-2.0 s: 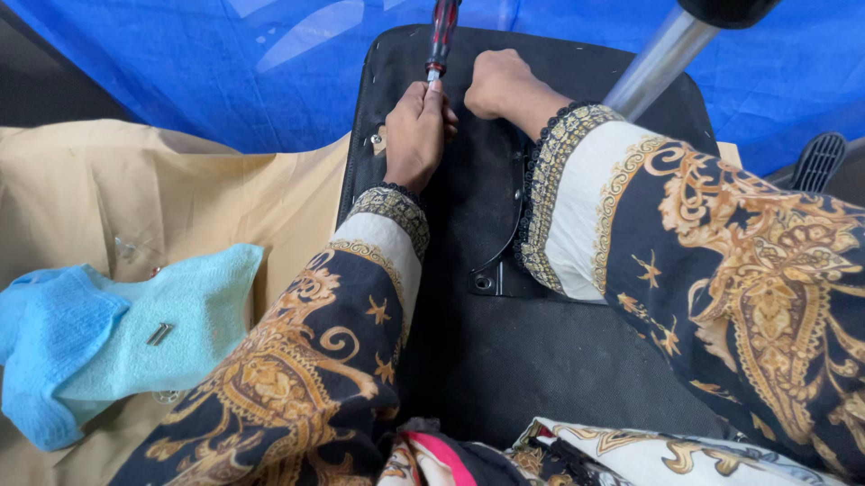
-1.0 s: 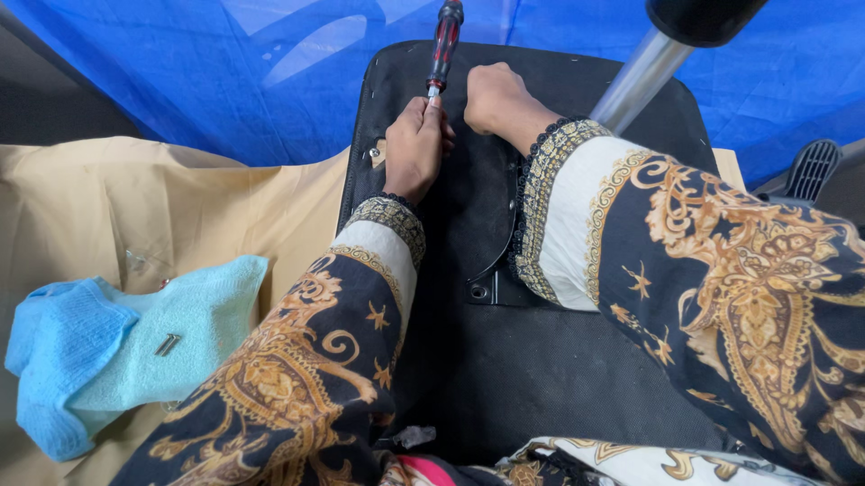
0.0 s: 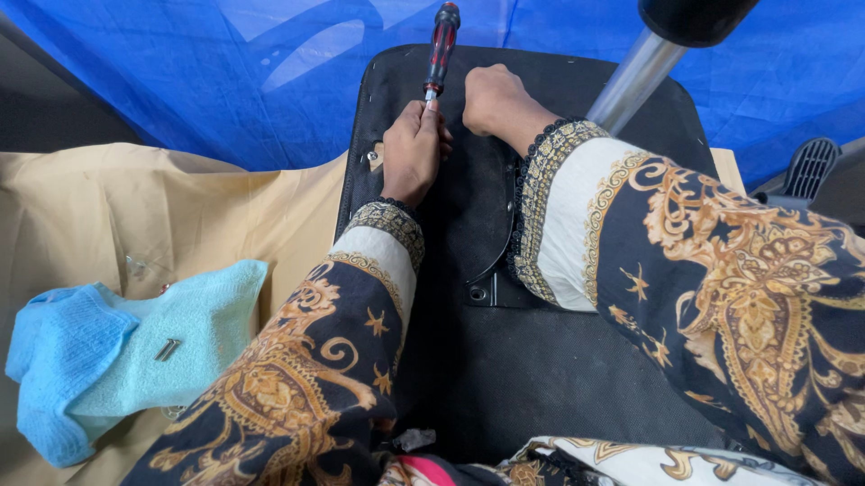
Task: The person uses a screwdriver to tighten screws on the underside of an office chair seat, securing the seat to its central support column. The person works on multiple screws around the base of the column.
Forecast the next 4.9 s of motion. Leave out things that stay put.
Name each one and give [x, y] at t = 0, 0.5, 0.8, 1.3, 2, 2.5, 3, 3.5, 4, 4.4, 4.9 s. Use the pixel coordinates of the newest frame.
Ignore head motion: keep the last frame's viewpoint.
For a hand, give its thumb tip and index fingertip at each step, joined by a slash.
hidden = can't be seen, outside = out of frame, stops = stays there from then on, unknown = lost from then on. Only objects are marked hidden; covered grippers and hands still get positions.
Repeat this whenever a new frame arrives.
red and black screwdriver: [432, 88] [431, 88] [433, 87] [433, 84] [433, 85] [436, 86] [447, 98] [455, 134] [475, 195] [477, 203] [455, 217]
left hand: [432, 101]/[442, 125] [430, 101]/[440, 125] [431, 100]/[440, 123] [432, 98]/[441, 119] [432, 97]/[442, 119] [435, 99]/[443, 121] [445, 110]/[441, 123] [459, 159]/[446, 154] [480, 147]/[457, 93] [483, 148]/[451, 114] [471, 125]/[455, 115]
right hand: [480, 118]/[485, 110] [484, 118]/[479, 110] [483, 112]/[484, 104] [484, 118]/[486, 105] [471, 110]/[481, 80] [461, 98]/[481, 77] [485, 118]/[485, 107] [482, 117]/[485, 82] [467, 108]/[477, 100] [467, 105]/[480, 98] [473, 112]/[481, 99]

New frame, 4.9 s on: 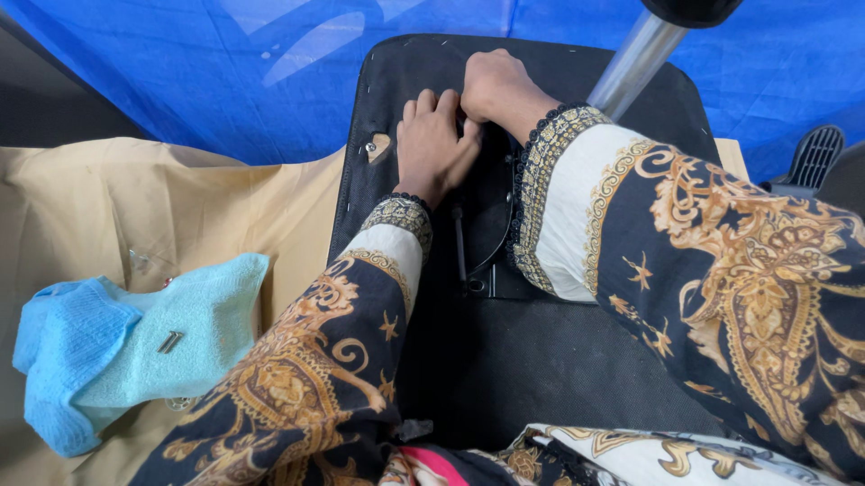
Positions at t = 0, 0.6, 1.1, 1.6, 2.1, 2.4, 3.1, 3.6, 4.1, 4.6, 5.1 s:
left hand: [472, 120]/[456, 110] [465, 116]/[458, 87] [475, 135]/[442, 77] [476, 127]/[442, 76] [468, 131]/[442, 76] [468, 130]/[440, 74] [468, 129]/[442, 75] [466, 129]/[448, 79] [468, 127]/[452, 80] [484, 127]/[463, 95] [487, 124]/[471, 97]
right hand: [474, 107]/[482, 95] [479, 111]/[481, 93] [483, 111]/[479, 97] [482, 112]/[481, 96] [476, 108]/[482, 85] [474, 108]/[480, 91] [473, 100]/[475, 78] [479, 107]/[477, 95] [473, 104]/[477, 93] [488, 117]/[482, 96] [474, 101]/[482, 88]

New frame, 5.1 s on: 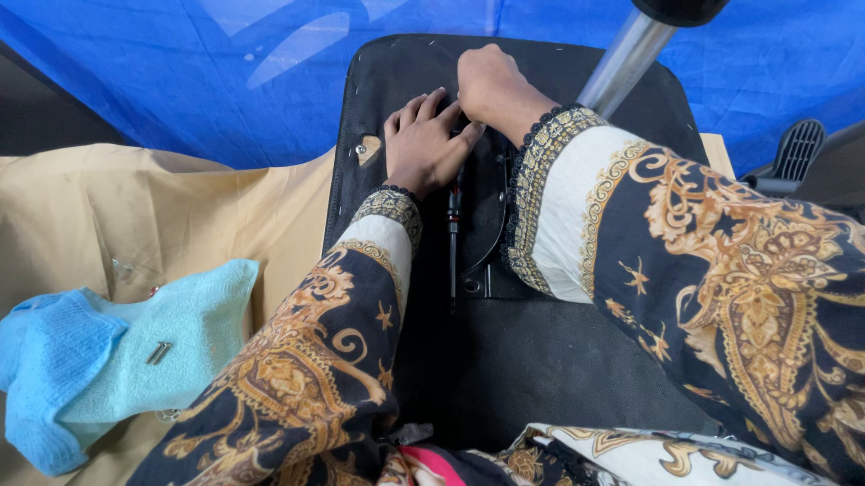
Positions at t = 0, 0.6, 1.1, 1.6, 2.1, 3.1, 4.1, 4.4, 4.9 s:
right hand: [466, 102]/[475, 89] [476, 109]/[480, 93] [472, 111]/[474, 91] [455, 92]/[473, 69] [469, 98]/[473, 86] [475, 107]/[467, 87] [476, 109]/[475, 93] [468, 106]/[476, 77] [466, 101]/[469, 87]

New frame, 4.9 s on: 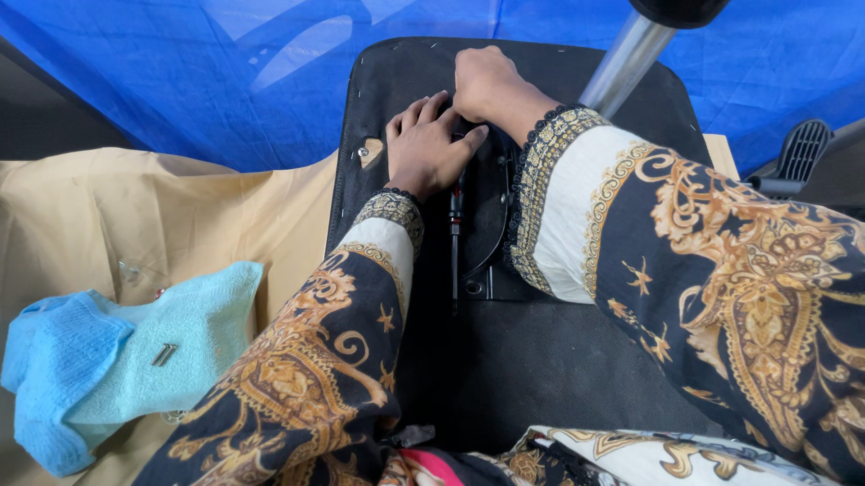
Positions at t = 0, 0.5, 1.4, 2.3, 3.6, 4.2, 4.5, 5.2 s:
left hand: [482, 134]/[462, 104] [483, 136]/[462, 102] [480, 136]/[453, 101] [481, 137]/[455, 101] [469, 99]/[465, 89] [456, 93]/[451, 84] [462, 106]/[460, 88] [474, 105]/[460, 95]
right hand: [468, 103]/[471, 89] [473, 109]/[463, 93] [476, 106]/[479, 93] [479, 120]/[478, 102] [459, 85]/[463, 68] [462, 85]/[462, 74] [462, 82]/[466, 63] [459, 79]/[467, 52]

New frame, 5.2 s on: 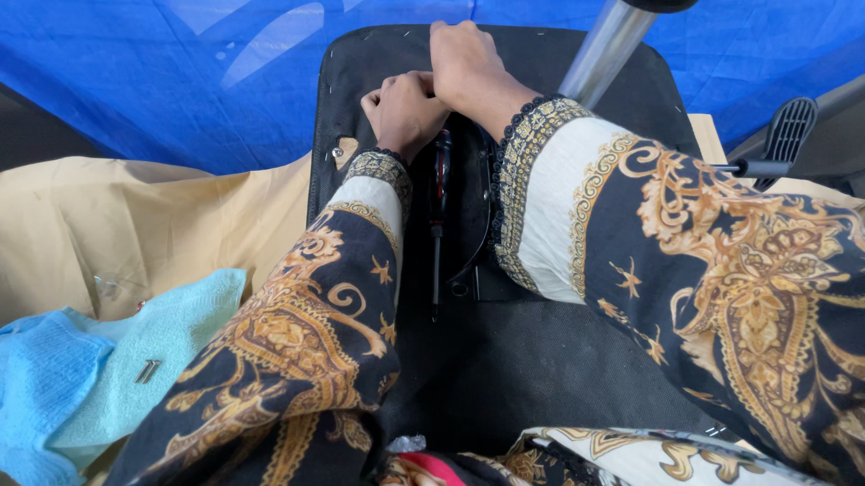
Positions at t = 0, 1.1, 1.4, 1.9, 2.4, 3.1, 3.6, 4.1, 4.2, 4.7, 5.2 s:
left hand: [454, 98]/[440, 88] [439, 89]/[437, 68] [441, 94]/[436, 77] [446, 92]/[424, 63] [444, 96]/[435, 62] [444, 95]/[428, 62] [439, 96]/[429, 58] [438, 95]/[427, 58] stops
right hand: [438, 72]/[445, 43] [435, 90]/[441, 63] [440, 81]/[442, 64] [435, 83]/[443, 70] [443, 93]/[441, 62] [438, 83]/[434, 61] [441, 83]/[437, 59] [433, 85]/[438, 61] [431, 88]/[436, 61] [435, 86]/[436, 61] [439, 96]/[440, 66]

